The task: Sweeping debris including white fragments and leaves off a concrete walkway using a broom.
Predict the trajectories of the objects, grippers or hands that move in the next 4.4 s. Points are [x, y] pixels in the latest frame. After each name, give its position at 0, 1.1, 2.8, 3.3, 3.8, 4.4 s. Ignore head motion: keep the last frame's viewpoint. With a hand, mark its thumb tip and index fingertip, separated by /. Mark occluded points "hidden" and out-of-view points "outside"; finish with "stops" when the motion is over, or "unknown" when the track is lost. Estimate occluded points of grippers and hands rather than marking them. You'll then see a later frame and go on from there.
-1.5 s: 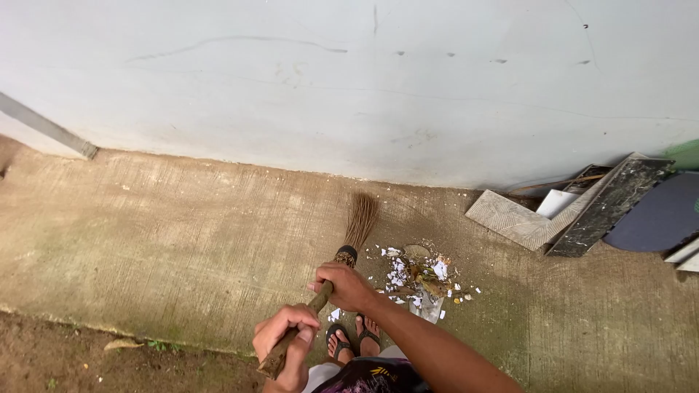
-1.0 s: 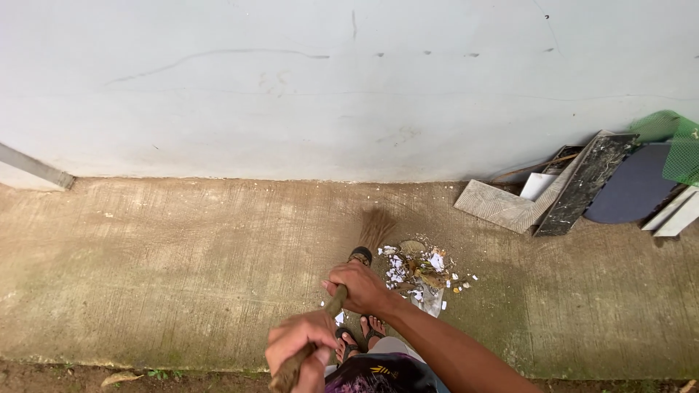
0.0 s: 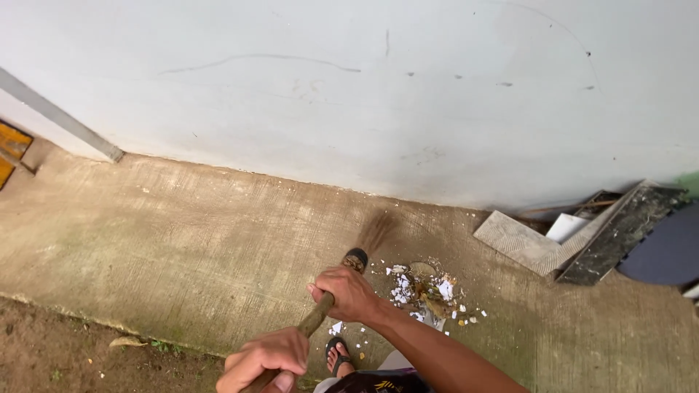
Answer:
stick broom with wooden handle: [351, 265] [470, 321] [464, 363] [558, 379] [483, 369] [575, 380]
pile of white fragments and dry leaves: [424, 294] [521, 319] [576, 344] [659, 368] [634, 356] [673, 369]
crumpled white plastic wrapper: [430, 318] [430, 318] [492, 340] [508, 339] [502, 339] [485, 340]
left hand: [295, 364]/[298, 366] outside unknown
right hand: [310, 288]/[329, 299] [412, 346]/[423, 352] outside outside outside [487, 392]/outside

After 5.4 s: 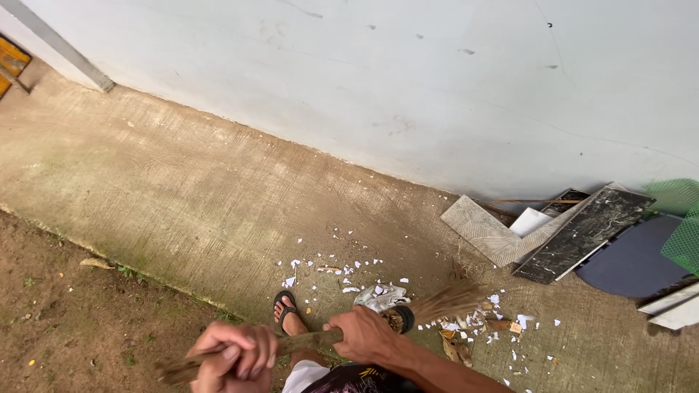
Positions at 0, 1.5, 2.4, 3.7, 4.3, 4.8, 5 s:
stick broom with wooden handle: [390, 321] [357, 230] [384, 244] [291, 273] [339, 284] [413, 302] [421, 309]
pile of white fragments and dry leaves: [475, 324] [520, 314] [520, 314] [520, 314] [520, 314] [509, 320] [505, 325]
left hand: [226, 348]/[241, 346] [267, 327]/[277, 324] [267, 333]/[276, 332] [220, 380]/[224, 372] outside [311, 300]/[325, 303] [303, 313]/[317, 319]
right hand: [334, 333]/[344, 342] [313, 256]/[325, 263] [334, 270]/[340, 274] [258, 304]/[276, 310] [281, 316]/[299, 317] [375, 309]/[375, 314] [376, 317]/[377, 324]

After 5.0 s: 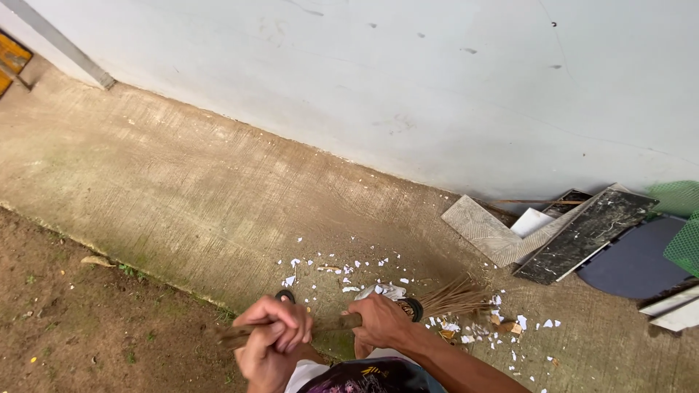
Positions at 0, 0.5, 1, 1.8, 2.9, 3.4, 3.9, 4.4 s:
stick broom with wooden handle: [399, 312] [273, 282] [316, 321] [262, 318] [275, 341] [298, 345] [236, 315] [257, 336]
left hand: [274, 323]/[290, 329] outside [153, 369]/[173, 364] outside/[158, 388] outside outside outside outside
right hand: [356, 320]/[358, 326] [235, 319]/[256, 319] [274, 340]/[285, 346] [242, 339]/[248, 345] [250, 357]/[253, 362] [266, 357]/[275, 361] [217, 345]/[228, 351] [223, 366]/[234, 367]

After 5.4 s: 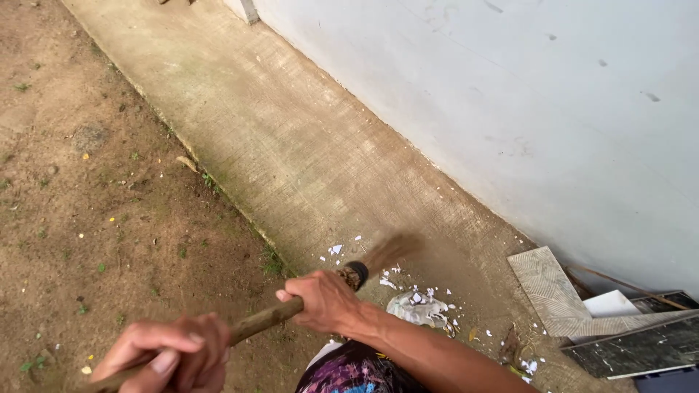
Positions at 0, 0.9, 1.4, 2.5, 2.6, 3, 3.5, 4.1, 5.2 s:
stick broom with wooden handle: [345, 281] outside outside [447, 361] [456, 364] [408, 306] [441, 341] [423, 309] [482, 307]
pile of white fragments and dry leaves: [505, 353] [505, 353] [543, 388] outside outside stops
crumpled white plastic wrapper: [418, 310] [472, 341] [481, 357] outside stops
left hand: [176, 356]/[195, 346] outside outside outside outside outside [355, 371]/[374, 371] outside outside
right hand: [284, 298]/[304, 307] outside outside [388, 364]/[397, 370] [390, 367]/[400, 373] [344, 325]/[363, 330] [385, 344]/[397, 349] [358, 324]/[379, 333] [394, 316]/[414, 324]

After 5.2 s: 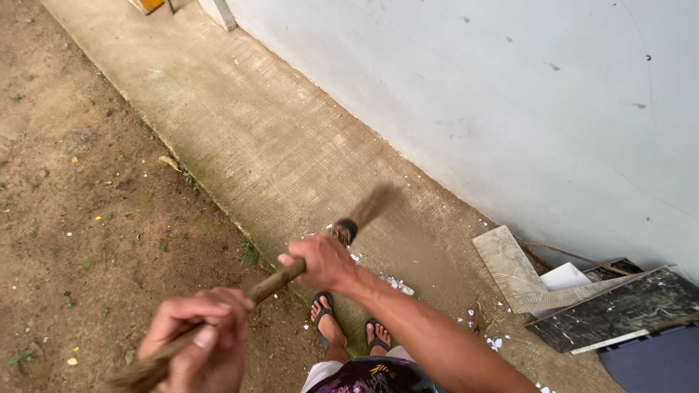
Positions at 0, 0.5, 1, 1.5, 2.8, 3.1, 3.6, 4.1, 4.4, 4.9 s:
stick broom with wooden handle: [339, 237] [372, 287] [337, 237] [339, 263] [355, 258] [358, 231] [375, 263] [399, 256] [418, 295] [400, 209]
crumpled white plastic wrapper: [399, 286] [399, 286] [399, 286] [399, 286] [399, 286] [399, 286] [399, 286] [399, 286] [403, 281] [422, 287]
left hand: [209, 331]/[217, 322] [256, 273]/[269, 270] [229, 322]/[244, 313] [276, 284]/[289, 286] [239, 342]/[250, 330] [285, 316]/[298, 304] [257, 335]/[266, 326] [308, 281]/[319, 279] [274, 307]/[286, 308] [351, 271]/[361, 269]
right hand: [286, 263]/[304, 270] [320, 291]/[335, 296] [298, 261]/[313, 267] [289, 279]/[307, 288] [281, 296]/[297, 302] [298, 273]/[318, 283] [297, 304]/[318, 308] [331, 276]/[345, 285] [338, 309]/[338, 313] [347, 242]/[364, 252]

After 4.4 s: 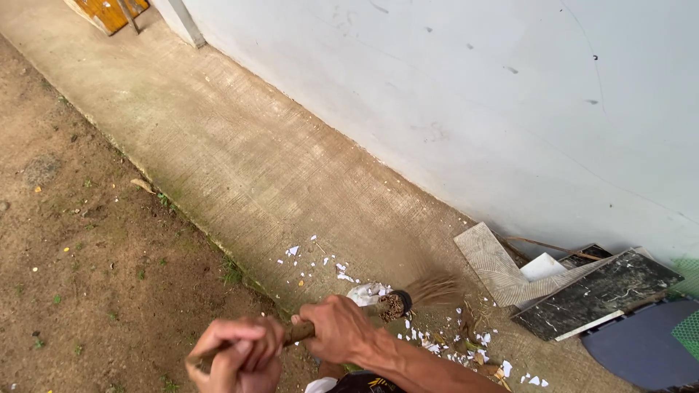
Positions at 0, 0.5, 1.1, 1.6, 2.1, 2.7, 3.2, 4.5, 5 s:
stick broom with wooden handle: [390, 307] [369, 220] [397, 236] [413, 273] [421, 251] [428, 250] [415, 290] [274, 290] [292, 308]
left hand: [240, 338]/[251, 338] [322, 289]/[332, 286] [317, 319]/[327, 311] [329, 316]/[341, 311] [344, 278]/[355, 279] [347, 303]/[358, 304] [282, 344]/[289, 341] outside outside
right hand: [314, 328]/[314, 333] [321, 258]/[339, 266] [329, 268]/[348, 280] [352, 296]/[356, 302] [362, 262]/[369, 270] [364, 281]/[372, 289] [324, 319]/[342, 328] [231, 326]/[258, 321] [267, 335]/[283, 335]

